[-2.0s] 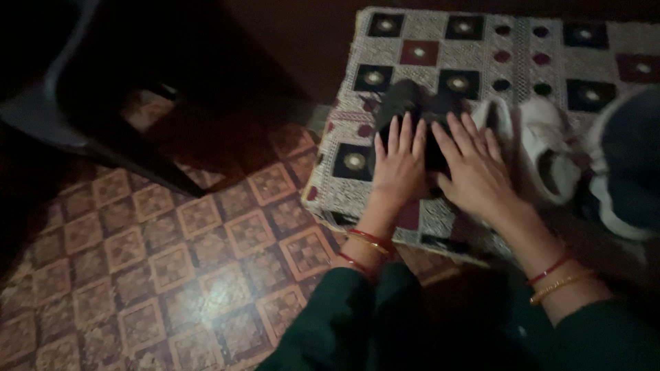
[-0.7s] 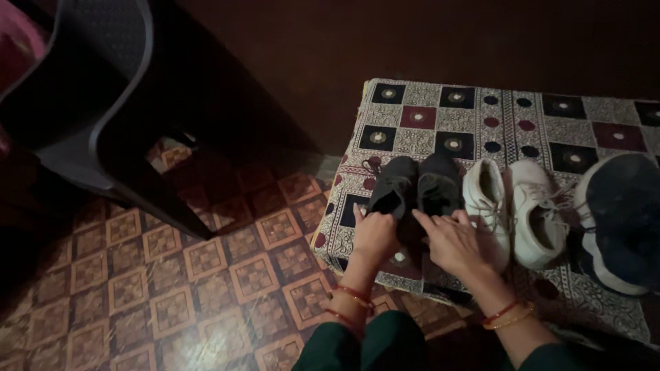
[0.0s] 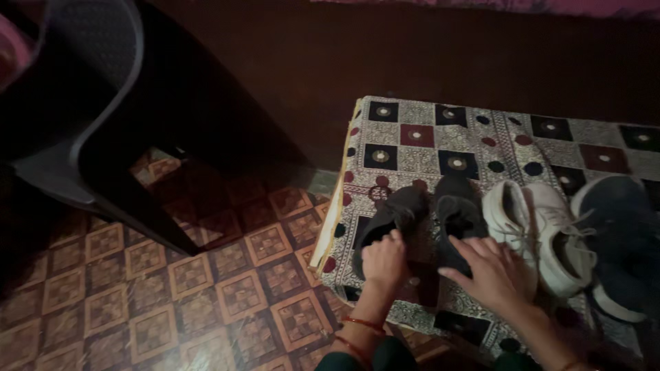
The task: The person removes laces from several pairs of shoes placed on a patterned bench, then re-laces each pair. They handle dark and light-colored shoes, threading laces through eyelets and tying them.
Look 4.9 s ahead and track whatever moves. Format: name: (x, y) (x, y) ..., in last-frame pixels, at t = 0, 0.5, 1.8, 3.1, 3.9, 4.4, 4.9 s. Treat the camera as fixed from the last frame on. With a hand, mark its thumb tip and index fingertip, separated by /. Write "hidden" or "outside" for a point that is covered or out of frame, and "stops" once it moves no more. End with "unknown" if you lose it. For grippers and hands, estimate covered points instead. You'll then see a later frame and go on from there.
black shoe: (390, 225) (391, 228) (387, 230) (433, 251) (433, 257) (424, 255) (426, 257)
black shoelace: (392, 208) (392, 208) (392, 208) (392, 208) (465, 262) (457, 267) (463, 267)
left hand: (402, 252)/(397, 244) (346, 229)/(333, 227) (400, 232)/(388, 225) (425, 263)/(431, 249) (437, 247)/(435, 243) (428, 253)/(427, 247) (434, 261)/(431, 249)
right hand: (446, 271)/(452, 235) (461, 250)/(477, 228) (430, 236)/(423, 208) (465, 253)/(468, 225) (446, 242)/(446, 239) (443, 255)/(442, 247) (449, 243)/(448, 249)

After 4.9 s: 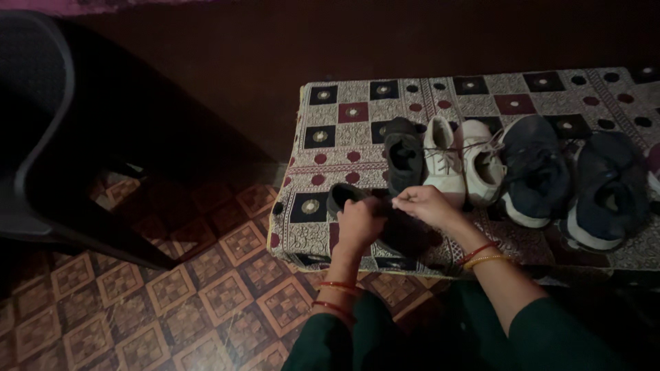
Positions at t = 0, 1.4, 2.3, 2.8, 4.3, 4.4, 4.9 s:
black shoe: (384, 221) (378, 223) (377, 224) (380, 228) (373, 228) stops
black shoelace: (390, 204) (383, 206) (372, 219) (383, 216) (383, 218) (385, 222) (380, 219)
left hand: (386, 219)/(382, 209) (370, 221)/(357, 202) (362, 225)/(369, 217) (373, 217)/(370, 214) (356, 218)/(359, 214) (356, 218)/(359, 213) (364, 219)/(363, 215)
right hand: (396, 200)/(398, 206) (396, 190)/(396, 199) (388, 222)/(382, 214) (386, 236)/(401, 228) (386, 219)/(396, 229) (390, 226)/(401, 238) (387, 221)/(390, 220)

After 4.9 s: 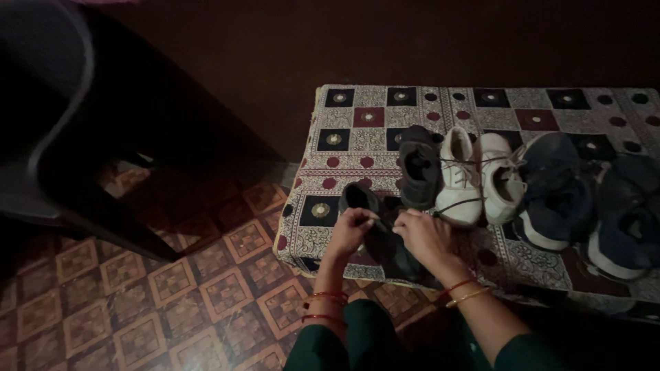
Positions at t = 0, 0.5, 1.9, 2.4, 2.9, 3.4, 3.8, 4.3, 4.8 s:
black shoelace: (390, 223) (421, 221) (396, 227) (406, 224) (419, 207) (408, 225) (417, 217) (411, 205) (423, 204)
left hand: (372, 222)/(372, 218) (372, 218)/(371, 214) (373, 231)/(373, 217) (373, 230)/(371, 211) (372, 226)/(369, 211) (381, 240)/(364, 214) (388, 233)/(364, 210) (395, 213)/(394, 217) (394, 228)/(394, 228)
right hand: (397, 225)/(399, 224) (427, 209)/(434, 232) (403, 230)/(403, 224) (404, 224)/(407, 225) (420, 202)/(428, 214) (411, 232)/(413, 233) (425, 203)/(419, 214) (420, 179)/(418, 196) (462, 181)/(459, 204)

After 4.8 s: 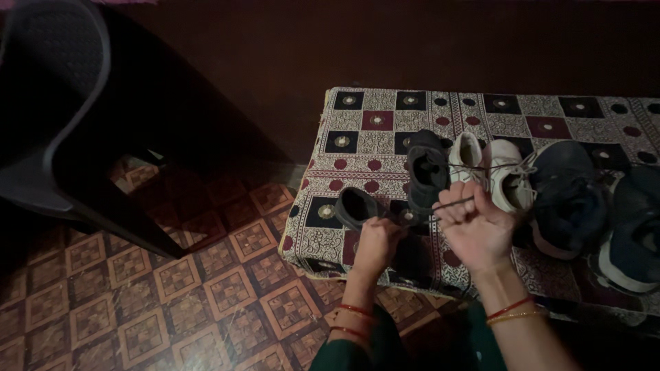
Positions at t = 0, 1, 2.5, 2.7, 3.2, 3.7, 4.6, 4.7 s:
black shoelace: (433, 209) (402, 234) (411, 240) (413, 231) (407, 234) (446, 221) (404, 230) (405, 233)
left hand: (402, 232)/(403, 233) (402, 235)/(403, 234) (395, 243)/(380, 222) (394, 242)/(385, 223) (397, 243)/(398, 221) (400, 241)/(397, 218) (400, 245)/(374, 213) (400, 245)/(375, 214)
right hand: (475, 186)/(471, 209) (407, 237)/(411, 238) (411, 239)/(422, 255) (408, 234)/(421, 231) (404, 238)/(407, 236) (461, 208)/(458, 203) (408, 233)/(410, 225) (404, 233)/(407, 230)

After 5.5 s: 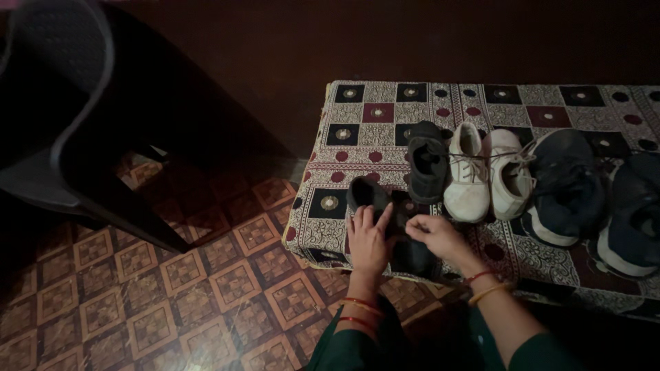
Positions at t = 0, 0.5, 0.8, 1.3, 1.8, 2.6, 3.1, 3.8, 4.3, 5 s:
black shoelace: (410, 227) (417, 226) (407, 220) (413, 220) (407, 216) (417, 234) (416, 230) (417, 231) (430, 215) (416, 221)
left hand: (395, 237)/(390, 201) (387, 212)/(380, 200) (393, 203)/(387, 204) (390, 213)/(387, 207) (395, 214)/(386, 211) (393, 235)/(394, 214) (396, 227)/(393, 217) (387, 217)/(381, 214) (385, 228)/(383, 223) (384, 233)/(386, 220)
right hand: (407, 229)/(407, 231) (414, 227)/(415, 224) (403, 227)/(406, 221) (407, 221)/(412, 221) (410, 221)/(411, 214) (419, 232)/(417, 233) (415, 226)/(417, 230) (414, 229)/(417, 233) (431, 205)/(428, 213) (413, 215)/(415, 215)

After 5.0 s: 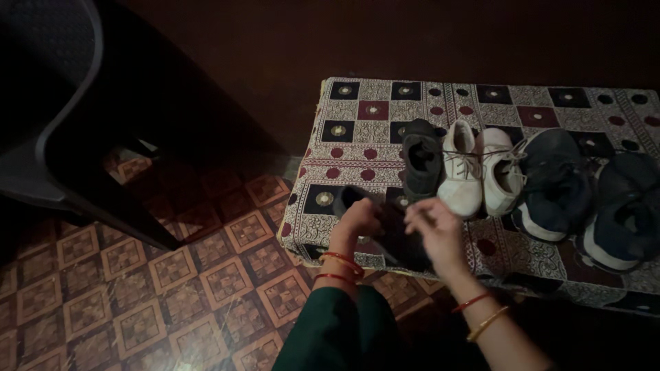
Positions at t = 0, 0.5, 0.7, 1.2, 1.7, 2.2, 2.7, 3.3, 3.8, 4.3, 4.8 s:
black shoe: (386, 225) (370, 216) (371, 219) (345, 203) (339, 188) (348, 186) (349, 179) stops
black shoe: (422, 159) (422, 159) (422, 159) (422, 159) (422, 159) (418, 148) (412, 184) (405, 218) (405, 208) stops
black shoelace: (412, 216) (426, 224) (430, 235) (401, 151) (392, 92) (390, 149) stops
left hand: (380, 230)/(382, 217) (369, 217)/(366, 206) (360, 218)/(357, 220) (361, 202)/(352, 203) (350, 187)/(345, 179) (376, 181)/(356, 183) (379, 185)/(367, 170) (374, 210)/(373, 210) (385, 196)/(391, 187) (403, 198)/(401, 191) (405, 189)/(404, 187)
right hand: (409, 211)/(411, 211) (425, 233)/(425, 217) (428, 239)/(428, 229) (402, 162)/(407, 154) (393, 102)/(394, 92) (403, 179)/(413, 153) (419, 228)/(408, 202) (422, 233)/(422, 218) (414, 209)/(418, 198) (408, 205)/(412, 198) (403, 208)/(407, 200)

